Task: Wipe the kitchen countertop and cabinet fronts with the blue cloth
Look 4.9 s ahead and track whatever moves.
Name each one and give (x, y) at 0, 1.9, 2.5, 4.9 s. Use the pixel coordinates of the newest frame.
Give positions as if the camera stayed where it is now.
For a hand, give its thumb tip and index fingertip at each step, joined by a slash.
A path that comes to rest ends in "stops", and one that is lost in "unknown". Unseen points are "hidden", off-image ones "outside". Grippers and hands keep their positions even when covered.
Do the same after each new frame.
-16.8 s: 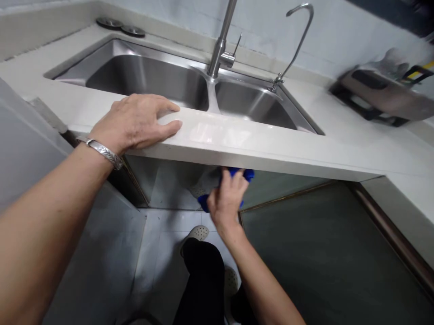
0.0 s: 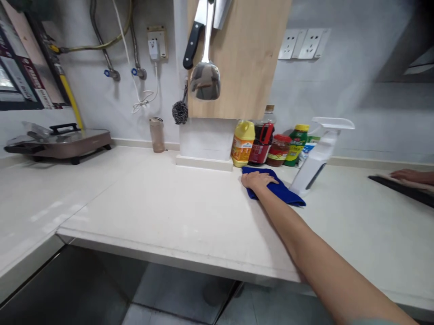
blue cloth: (273, 185) hidden outside hidden

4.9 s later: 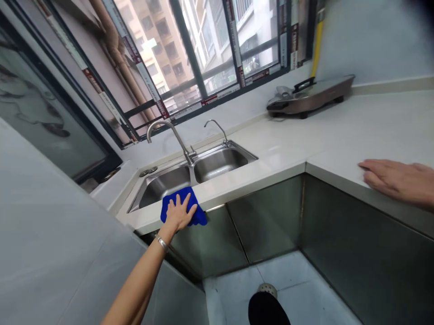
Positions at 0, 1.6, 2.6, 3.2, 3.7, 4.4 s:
blue cloth: (182, 207) hidden hidden outside hidden outside
right hand: (362, 168)/(359, 166) (391, 167)/(382, 166) unknown

